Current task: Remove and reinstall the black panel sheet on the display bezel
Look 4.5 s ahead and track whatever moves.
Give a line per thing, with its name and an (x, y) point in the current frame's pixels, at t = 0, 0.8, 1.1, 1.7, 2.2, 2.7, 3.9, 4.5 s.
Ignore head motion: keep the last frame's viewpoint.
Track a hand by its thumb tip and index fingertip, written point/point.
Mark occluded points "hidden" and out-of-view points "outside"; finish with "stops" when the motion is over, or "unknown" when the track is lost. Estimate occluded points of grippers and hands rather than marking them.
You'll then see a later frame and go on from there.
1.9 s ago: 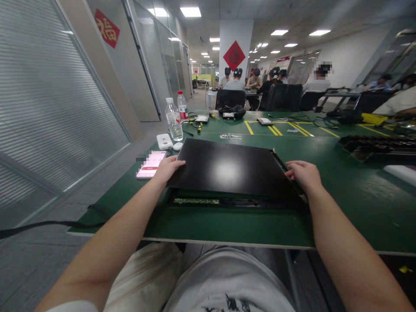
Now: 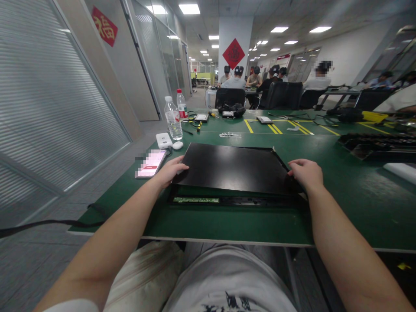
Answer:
right hand: (291, 167)/(288, 166) (291, 168)/(287, 167) (291, 168)/(287, 167) (290, 167)/(287, 168) (290, 168)/(287, 168) (294, 170)/(288, 167) (291, 176)/(283, 171) (291, 176)/(283, 171)

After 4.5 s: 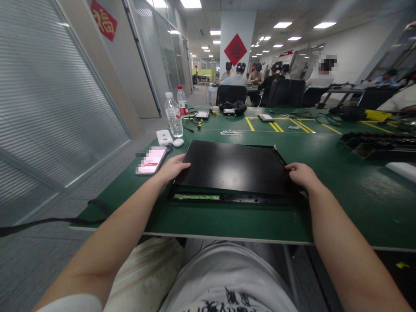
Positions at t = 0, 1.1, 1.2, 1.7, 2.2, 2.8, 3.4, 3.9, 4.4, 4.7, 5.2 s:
left hand: (192, 166)/(194, 157) (190, 166)/(193, 157) (191, 166)/(193, 157) (192, 165)/(193, 157) (191, 163)/(189, 156) (192, 170)/(189, 167) (190, 169)/(187, 169) (192, 177)/(193, 162) (189, 189)/(197, 168) (186, 192)/(196, 168) (185, 193)/(197, 170)

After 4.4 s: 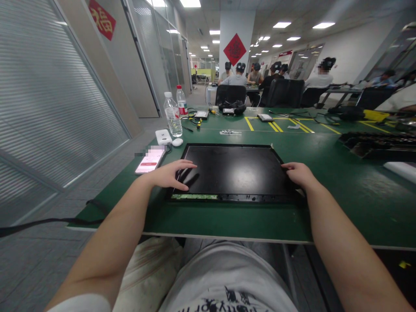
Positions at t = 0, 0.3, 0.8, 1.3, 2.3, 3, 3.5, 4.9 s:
left hand: (188, 189)/(196, 168) (185, 191)/(195, 168) (184, 192)/(196, 169) (182, 190)/(195, 172) (183, 169)/(188, 163) (178, 170)/(188, 167) (177, 171)/(185, 169) (181, 167)/(184, 167)

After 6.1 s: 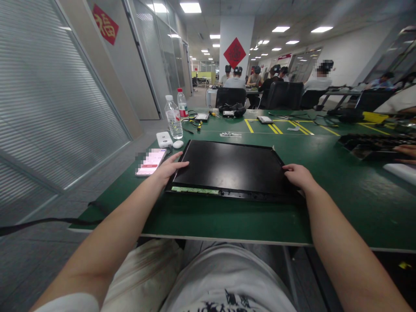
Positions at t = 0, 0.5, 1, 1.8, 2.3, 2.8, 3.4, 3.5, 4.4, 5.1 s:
black panel sheet: (233, 167) (234, 167) (233, 166) (232, 165) (232, 163) (231, 163) (231, 158) (233, 156) (267, 148) (339, 151)
left hand: (191, 164)/(182, 153) (191, 166)/(188, 155) (188, 165)/(186, 152) (188, 163)/(187, 150) (189, 161)/(187, 149) (189, 160)/(185, 147) (181, 154)/(178, 143) (180, 154)/(178, 143) (177, 148)/(182, 149) (184, 165)/(182, 157)
right hand: (286, 175)/(281, 169) (287, 175)/(281, 169) (287, 175)/(281, 170) (286, 175)/(281, 170) (284, 172)/(280, 169) (283, 170)/(281, 167) (286, 162)/(284, 161) (289, 156)/(285, 156) (319, 153)/(318, 152) (336, 161)/(359, 156)

